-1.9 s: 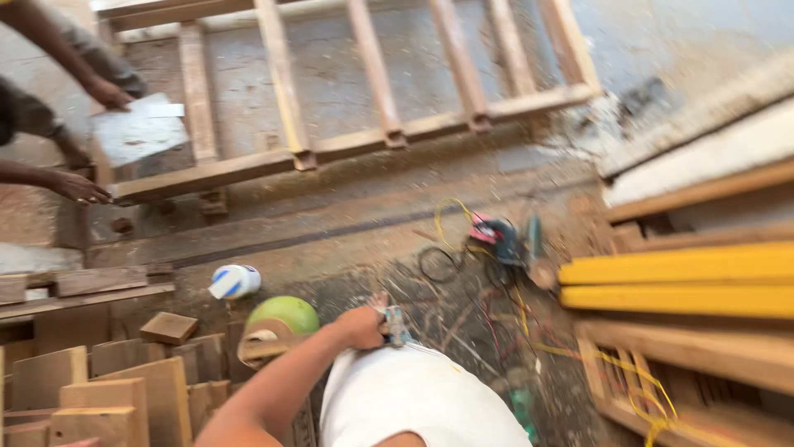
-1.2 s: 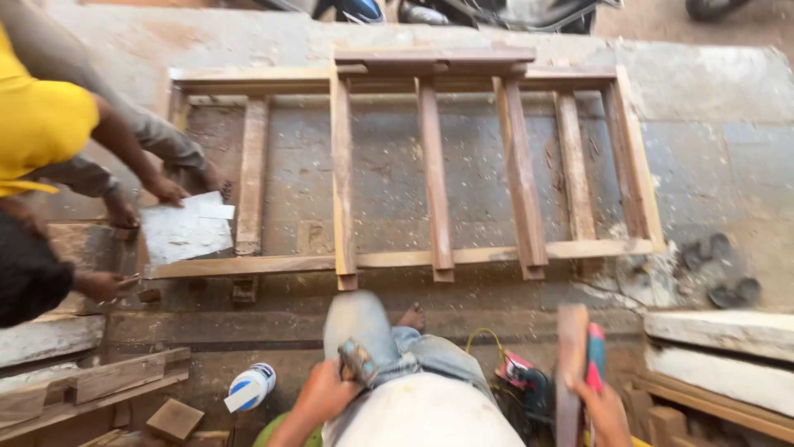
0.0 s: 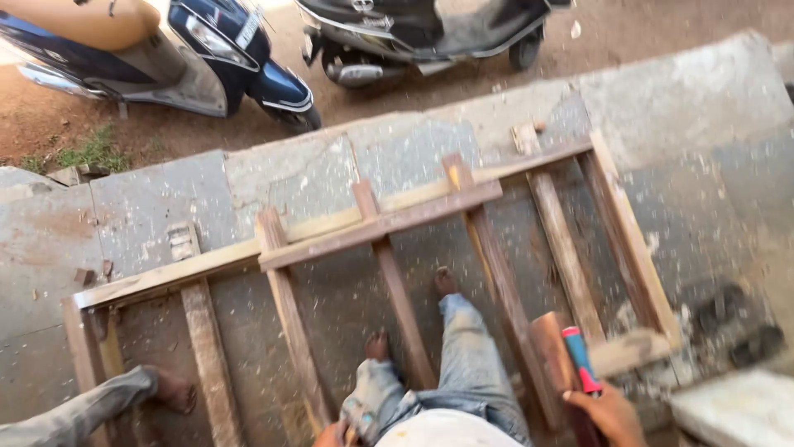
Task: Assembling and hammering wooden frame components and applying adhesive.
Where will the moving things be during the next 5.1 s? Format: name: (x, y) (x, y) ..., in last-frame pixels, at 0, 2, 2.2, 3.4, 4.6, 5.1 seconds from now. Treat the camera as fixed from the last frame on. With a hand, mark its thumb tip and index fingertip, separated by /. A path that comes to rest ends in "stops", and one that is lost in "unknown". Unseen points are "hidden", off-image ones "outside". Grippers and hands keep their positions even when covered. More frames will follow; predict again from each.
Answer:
hammer with blue head and wooden handle: (347, 435) (295, 359) (295, 345) (498, 274) hidden hidden
notched wooden rail: (382, 226) (382, 226) (382, 226) (369, 220) (374, 157) (367, 165)
wooden mallet block and red-blue chisel: (566, 370) (465, 260) (461, 252) hidden (441, 226) (441, 226)
left hand: (359, 430)/(365, 413) (312, 324)/(309, 321) (319, 317)/(309, 319) (345, 257)/(325, 234) (299, 177)/(298, 162) (293, 185)/(294, 172)
right hand: (567, 389)/(581, 386) (460, 271)/(466, 273) (458, 263)/(459, 266) (495, 271)/(510, 256) (395, 166)/(395, 136) (383, 170)/(383, 141)

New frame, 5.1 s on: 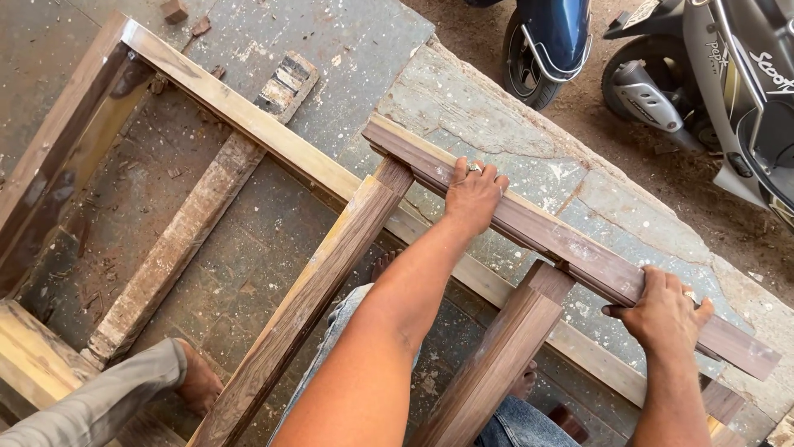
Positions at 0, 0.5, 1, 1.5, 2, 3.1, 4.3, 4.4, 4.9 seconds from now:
notched wooden rail: (564, 246) (558, 242) (555, 243) (557, 238) (562, 241) (523, 234) (517, 248) (522, 247) (543, 267)
left hand: (477, 198)/(495, 183) (471, 193)/(493, 178) (471, 202)/(492, 179) (470, 199)/(491, 176) (470, 203)/(490, 175) (473, 212)/(494, 181) (508, 341)/(478, 303) (506, 339)/(482, 304) (503, 334)/(486, 303)
right hand: (599, 308)/(646, 273) (591, 302)/(640, 266) (591, 304)/(636, 266) (592, 299)/(633, 262) (597, 299)/(636, 260) (598, 310)/(635, 271) (603, 315)/(641, 275) stops

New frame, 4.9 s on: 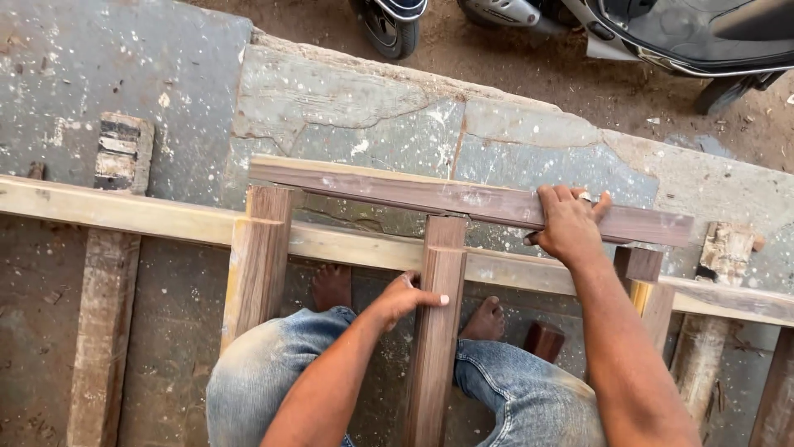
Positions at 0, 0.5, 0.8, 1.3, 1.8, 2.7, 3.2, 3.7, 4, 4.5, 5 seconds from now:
notched wooden rail: (471, 201) (471, 193) (460, 194) (452, 189) (466, 189) (452, 192) (430, 192) (438, 195) stops
left hand: (444, 296)/(423, 269) (377, 189)/(391, 155) (376, 190)/(392, 165) (364, 185)/(386, 158) (363, 181)/(388, 154) (365, 189)/(380, 163) (353, 194)/(373, 167) stops

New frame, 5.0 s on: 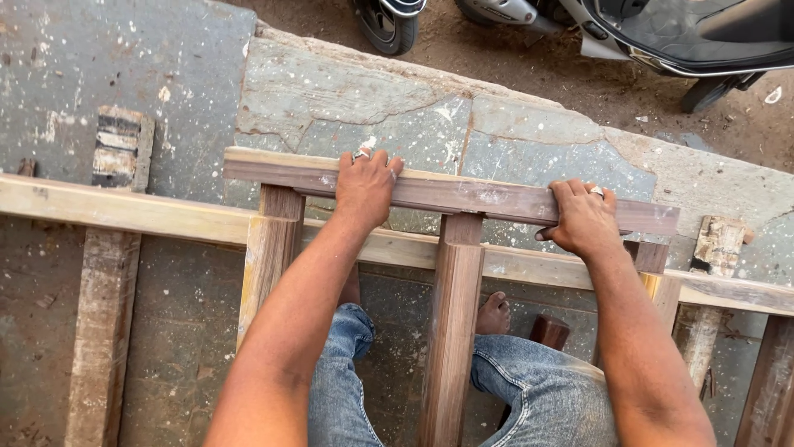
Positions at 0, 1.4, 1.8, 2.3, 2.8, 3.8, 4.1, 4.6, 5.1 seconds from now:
hammer with blue head and wooden handle: hidden hidden hidden hidden hidden outside (597, 435) (628, 130) (547, 179)
notched wooden rail: (452, 194) (446, 196) (443, 191) (443, 218) (442, 193) (436, 189) (422, 199) stops
left hand: (375, 199)/(393, 171) (375, 195)/(390, 174) (373, 195)/(388, 167) (373, 200)/(387, 177) (379, 207)/(387, 168) (391, 235)/(370, 173) (337, 261)/(307, 214) (275, 290)/(214, 274) (275, 290)/(215, 273)
right hand: (533, 243)/(551, 189) (528, 232)/(544, 195) (523, 225)/(539, 186) (542, 228)/(537, 201) (551, 258)/(570, 204) (585, 430)/(624, 437) (580, 424)/(604, 437) (608, 166)/(634, 159) (551, 166)/(560, 169)

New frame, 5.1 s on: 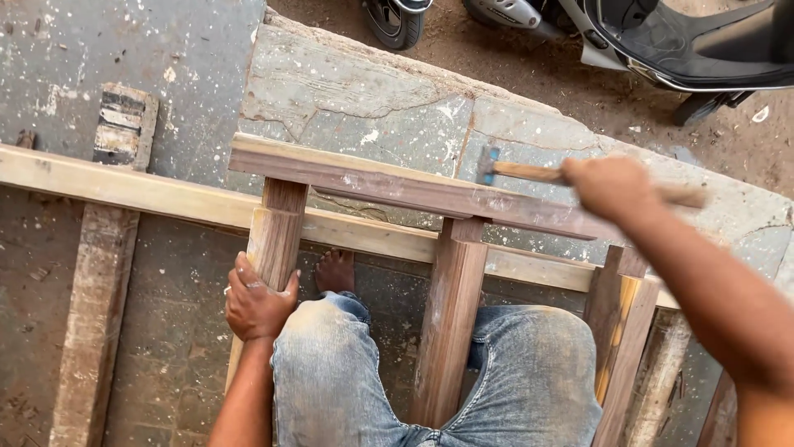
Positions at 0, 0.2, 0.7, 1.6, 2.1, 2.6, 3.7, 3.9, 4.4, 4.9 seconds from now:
hammer with blue head and wooden handle: (577, 179) (577, 165) (523, 167) (500, 172) (489, 157) (474, 156) (475, 154) (496, 120) (500, 98) (565, 110)
left hand: (295, 273)/(237, 253) (293, 272)/(235, 251) (293, 276)/(236, 257) (292, 276)/(238, 258) (301, 282)/(251, 259) (298, 282)/(247, 256) (295, 289)/(243, 257) (295, 290)/(245, 262) (300, 290)/(250, 266) (303, 284)/(247, 260)
right hand: (583, 166)/(591, 170) (574, 159)/(579, 163) (528, 156)/(524, 158) (495, 193)/(501, 174) (496, 186)/(511, 163) (481, 171)/(483, 160) (476, 172)/(480, 158) (489, 159)/(501, 138) (488, 148)/(509, 127) (568, 130)/(578, 114)

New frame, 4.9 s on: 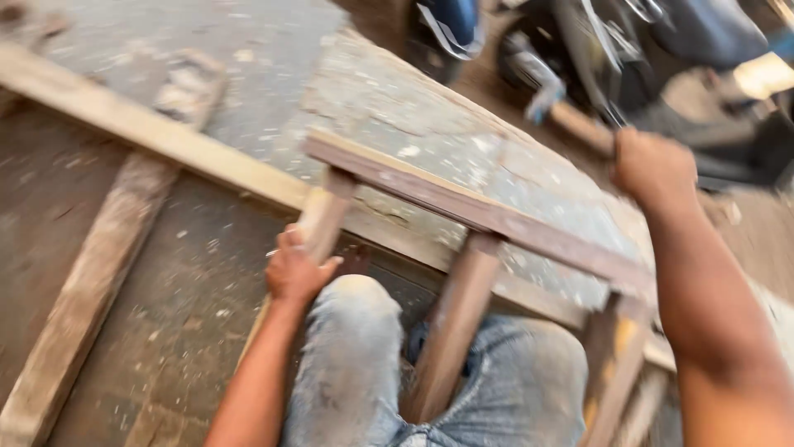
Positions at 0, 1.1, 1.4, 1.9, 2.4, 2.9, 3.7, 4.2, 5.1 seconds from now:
hammer with blue head and wooden handle: (614, 147) (664, 200) (653, 196) (610, 225) (582, 239) (585, 224) (596, 302) (624, 312) (621, 307)
notched wooden rail: (478, 214) (492, 204) (496, 200) (496, 204) (488, 207) (494, 193) (480, 290) (480, 284) (481, 277)
left hand: (338, 260)/(292, 225) (455, 199)/(473, 180) (455, 195)/(472, 178) (448, 196)/(466, 179) (449, 193)/(464, 174) (451, 186)/(471, 162) (451, 285)/(447, 244) (469, 274)/(434, 233) (465, 262)/(434, 227)
right hand: (614, 164)/(624, 152) (652, 211)/(655, 202) (643, 205)/(642, 205) (594, 242)/(614, 236) (569, 261)/(592, 238) (577, 243)/(597, 224) (591, 327)/(603, 309) (602, 329)/(630, 314) (602, 323)/(629, 310)

